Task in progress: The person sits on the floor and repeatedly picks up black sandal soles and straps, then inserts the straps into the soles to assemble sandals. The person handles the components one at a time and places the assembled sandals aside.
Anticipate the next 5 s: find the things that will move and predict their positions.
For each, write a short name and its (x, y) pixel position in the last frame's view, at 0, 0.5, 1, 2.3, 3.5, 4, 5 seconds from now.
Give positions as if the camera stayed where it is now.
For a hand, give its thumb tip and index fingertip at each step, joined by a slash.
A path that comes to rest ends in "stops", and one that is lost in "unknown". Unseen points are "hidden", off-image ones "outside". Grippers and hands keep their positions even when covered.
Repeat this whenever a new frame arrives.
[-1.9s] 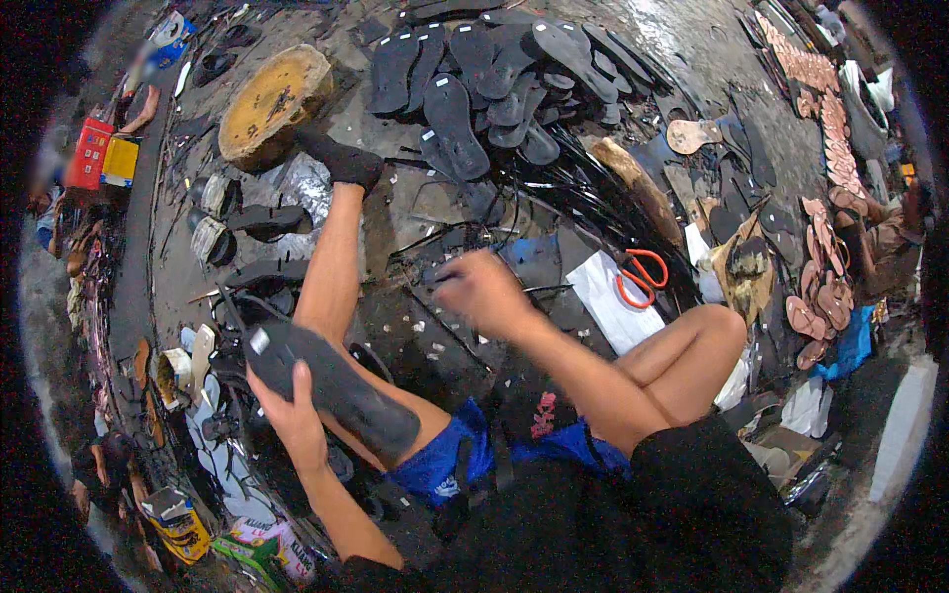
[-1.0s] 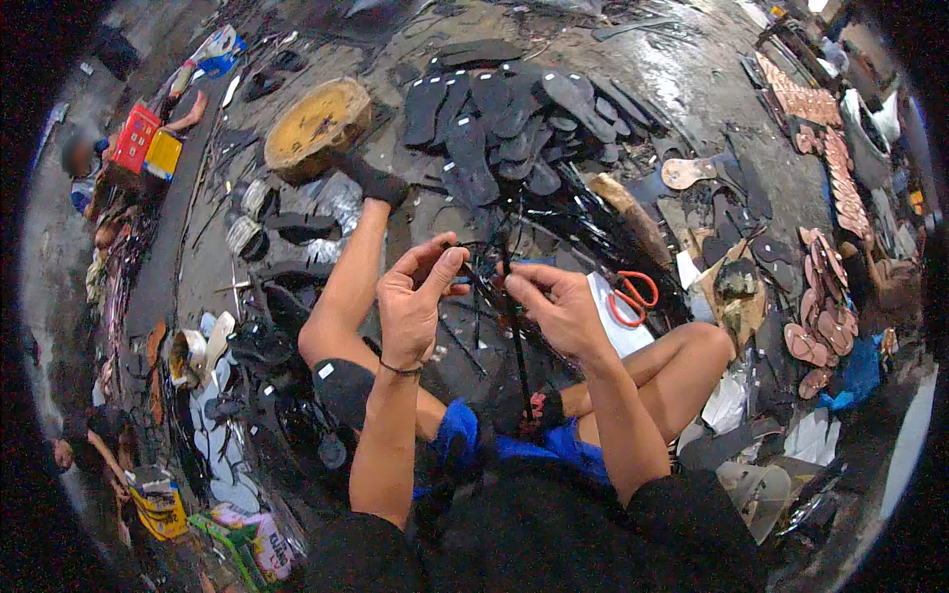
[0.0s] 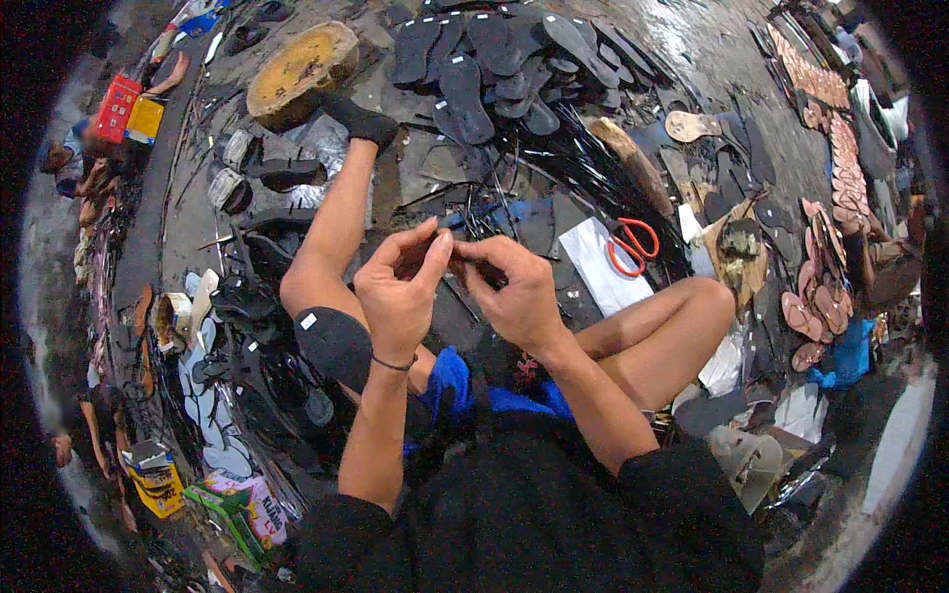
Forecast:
black sandal sole: (341, 351) (341, 351) (329, 347) (416, 352) (399, 240) (408, 230) (414, 244)
black sandal strap: (457, 259) (425, 261) (438, 283) (443, 331) (442, 247) (467, 214) (464, 224)
left hand: (444, 237)/(434, 220) (411, 267)/(401, 244) (384, 300)/(364, 278) (409, 353)/(398, 323) (421, 303)/(407, 285) (441, 304)/(429, 275) (443, 320)/(440, 299)
right hand: (462, 271)/(460, 244) (442, 281)/(434, 262) (439, 292)/(436, 273) (432, 341)/(437, 327) (470, 325)/(475, 315) (466, 304)/(474, 290) (473, 319)/(483, 306)

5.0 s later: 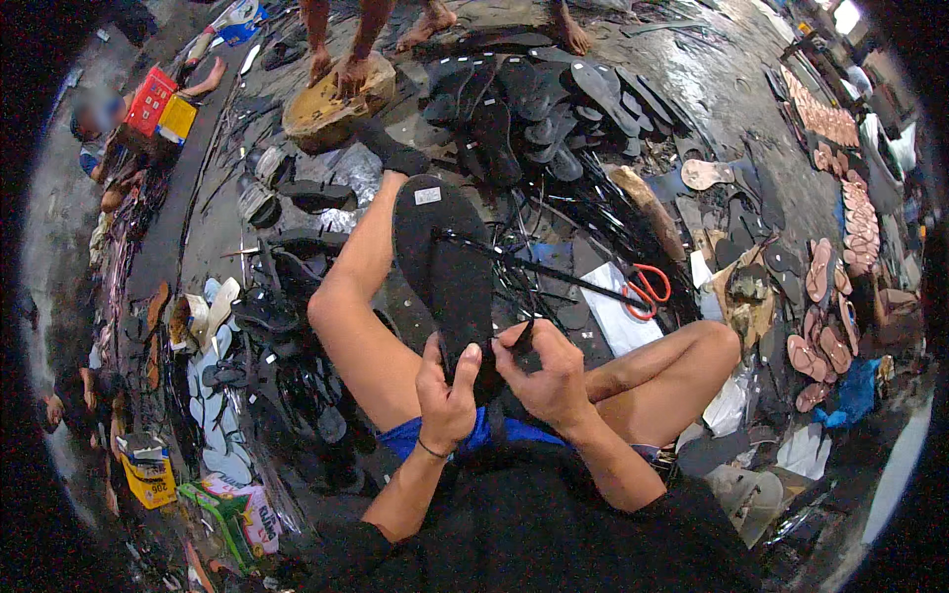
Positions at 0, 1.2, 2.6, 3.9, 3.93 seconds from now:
black sandal sole: (449, 274) (439, 275) (472, 386) (475, 323) (448, 321)
black sandal strap: (497, 259) hidden (504, 382) (480, 305) (453, 305)
left hand: (471, 347)/(468, 328) (462, 335)/(451, 318) (480, 399)/(477, 371) (481, 359)/(433, 314) (448, 352)/(395, 311)
right hand: (498, 348)/(509, 337) (488, 337)/(498, 321) (504, 387)/(511, 379) (455, 275)/(472, 231) (453, 261)/(470, 221)

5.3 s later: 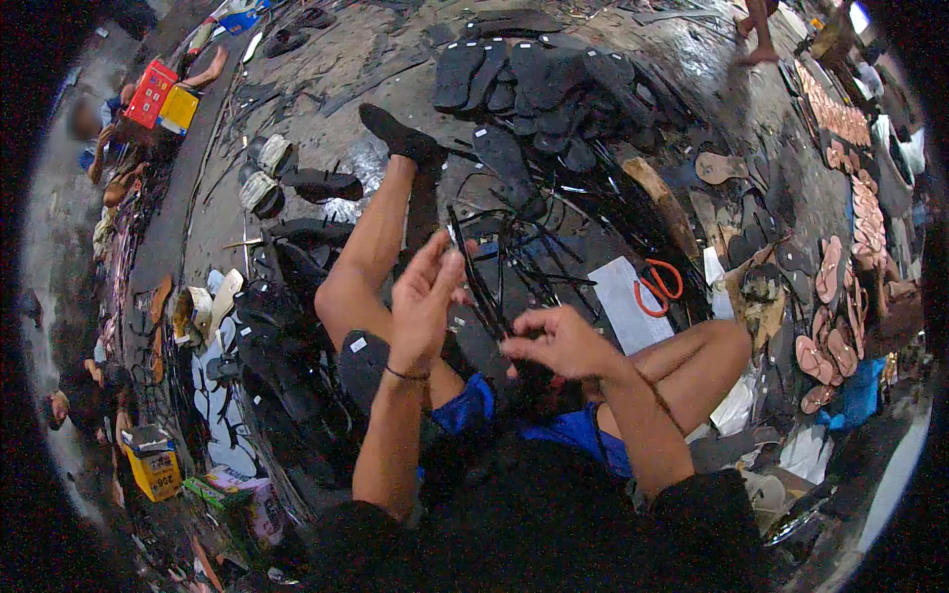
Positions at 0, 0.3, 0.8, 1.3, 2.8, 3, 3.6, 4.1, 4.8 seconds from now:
black sandal sole: (368, 374) (368, 374) (368, 374) (380, 367) (452, 383) (468, 369) (448, 298) (456, 284) (457, 286)
black sandal strap: (480, 289) (490, 311) (484, 332) (500, 329) (478, 367) (489, 356) (485, 271) (508, 257) (500, 267)
left hand: (457, 267)/(454, 245) (480, 289)/(473, 274) (460, 298)/(448, 275) (407, 344)/(382, 324) (455, 390)/(455, 369) (466, 379)/(460, 352) (462, 355)/(450, 321) (479, 364)/(464, 332) (472, 356)/(459, 331)
right hand: (503, 346)/(505, 350) (502, 339)/(506, 317) (506, 352)/(496, 344) (486, 338)/(485, 317) (476, 380)/(483, 371) (483, 367)/(494, 358) (513, 357)/(516, 347) (504, 343)/(522, 330) (490, 356)/(496, 342)

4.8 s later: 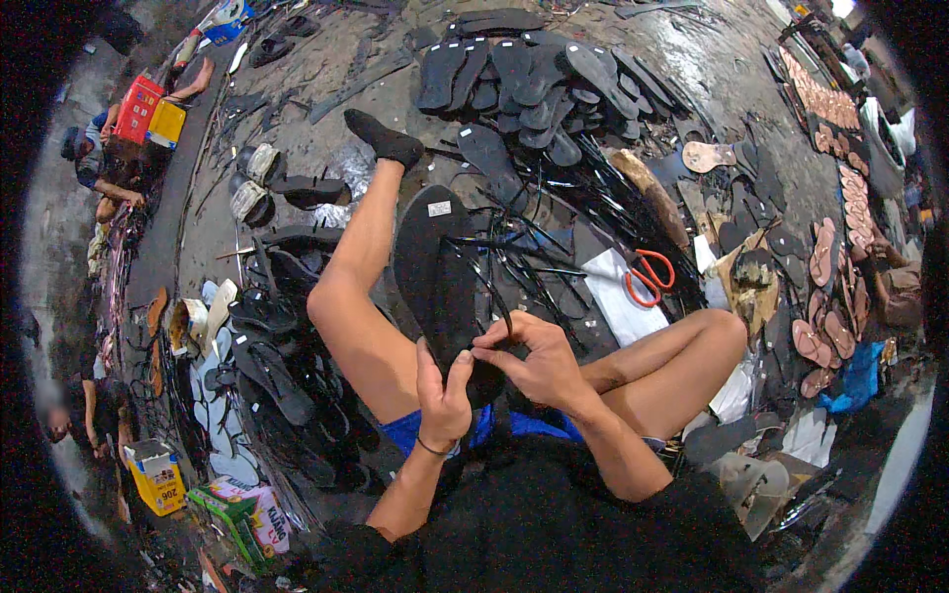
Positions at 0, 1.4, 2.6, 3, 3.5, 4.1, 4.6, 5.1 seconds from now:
black sandal sole: (443, 285) (429, 376) (440, 339) (529, 350) (464, 291) (288, 202) hidden hidden
black sandal strap: (486, 264) (469, 358) (454, 328) (528, 325) (464, 267) (286, 204) hidden hidden
black sandal sole: (491, 165) (491, 165) (491, 165) (491, 165) (491, 165) (486, 161) (426, 152) (420, 140)
left hand: (462, 354)/(449, 330) (403, 366)/(391, 344) (406, 353)/(382, 313) (474, 391)/(489, 381) (457, 324)/(443, 284) (310, 226)/(269, 214) (417, 183)/(391, 165) (390, 167)/(384, 151)
right hand: (480, 353)/(486, 339) (496, 347)/(495, 332) (506, 360)/(526, 306) (545, 286)/(544, 273) (489, 331)/(477, 325) (492, 193)/(509, 167) (511, 237)/(516, 227) (530, 294)/(535, 286)

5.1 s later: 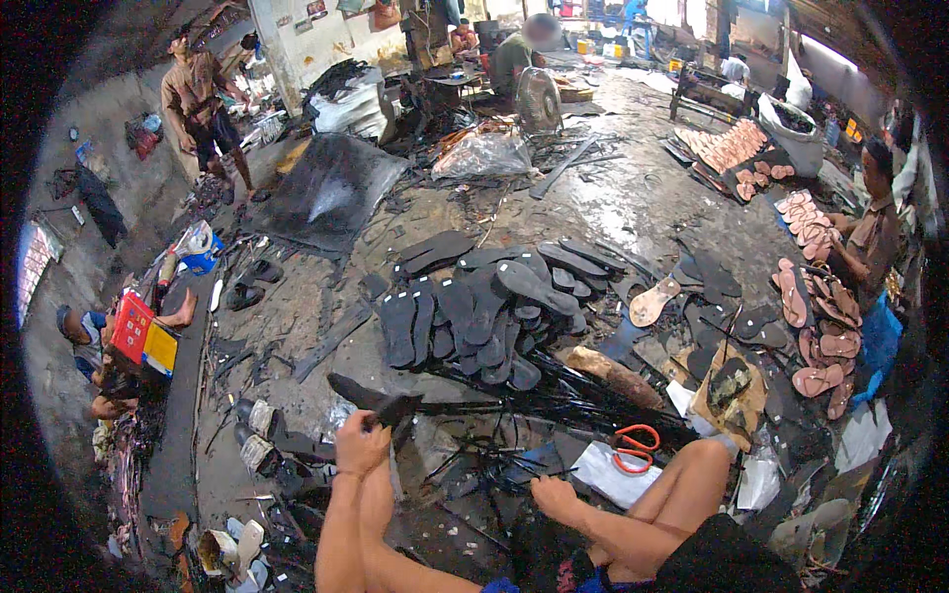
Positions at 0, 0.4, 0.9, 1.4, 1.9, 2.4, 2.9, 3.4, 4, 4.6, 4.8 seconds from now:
black sandal sole: (391, 412) outside outside outside outside outside outside (459, 592) outside (452, 589) (453, 584)
black sandal strap: (519, 463) (531, 449) (497, 529) (492, 547) (477, 547) (483, 542) (455, 573) (480, 569) (478, 571) stops
left hand: (374, 431)/(365, 418) outside/(358, 578) (465, 509)/(458, 491) (450, 518)/(439, 496) (433, 530)/(410, 504) (468, 543)/(457, 525) outside/(398, 581) (459, 587)/(444, 577) (459, 592)/(444, 574) (454, 586)/(441, 568) (447, 579)/(437, 563)
right hand: (533, 497)/(536, 489) (535, 478)/(539, 476) (507, 535)/(496, 523) (509, 557)/(501, 547) (511, 540)/(505, 530) (488, 551)/(479, 534) (458, 581)/(453, 573) (468, 580)/(472, 568) (462, 582)/(466, 570) stops

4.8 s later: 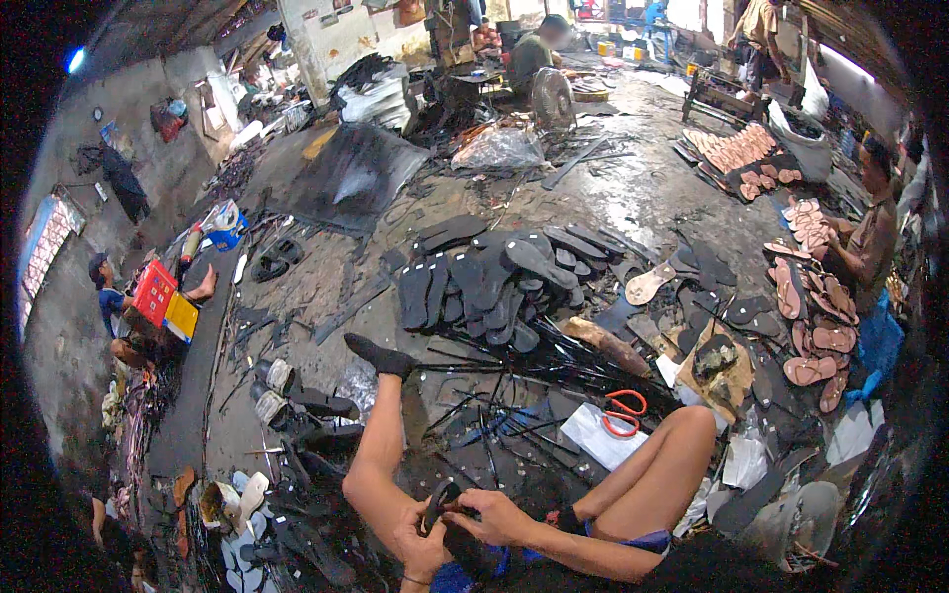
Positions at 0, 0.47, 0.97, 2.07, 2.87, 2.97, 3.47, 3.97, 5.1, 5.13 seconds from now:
black sandal sole: (445, 516) (454, 512) (453, 509) (473, 505) (421, 451) (418, 438) (441, 430) (442, 444) (472, 492) (465, 491)
black sandal strap: (464, 508) (466, 507) hidden (505, 491) (456, 439) (449, 437) (488, 426) (496, 414) (545, 450) (542, 457)
left hand: (440, 520)/(434, 503) (455, 518)/(446, 501) (446, 519)/(441, 509) (484, 506)/(474, 482) (451, 491)/(442, 477) (453, 480)/(445, 468) (484, 479)/(472, 465) (498, 480)/(481, 465) (452, 530)/(439, 506) (441, 526)/(427, 505)
right hand: (451, 519)/(453, 510) (463, 514)/(464, 507) (456, 507)/(458, 506) (496, 501)/(496, 486) (504, 484)/(504, 478) (492, 489)/(495, 482) (496, 468)/(502, 461) (516, 471)/(518, 465) (561, 413)/(564, 400) (559, 418)/(560, 406)

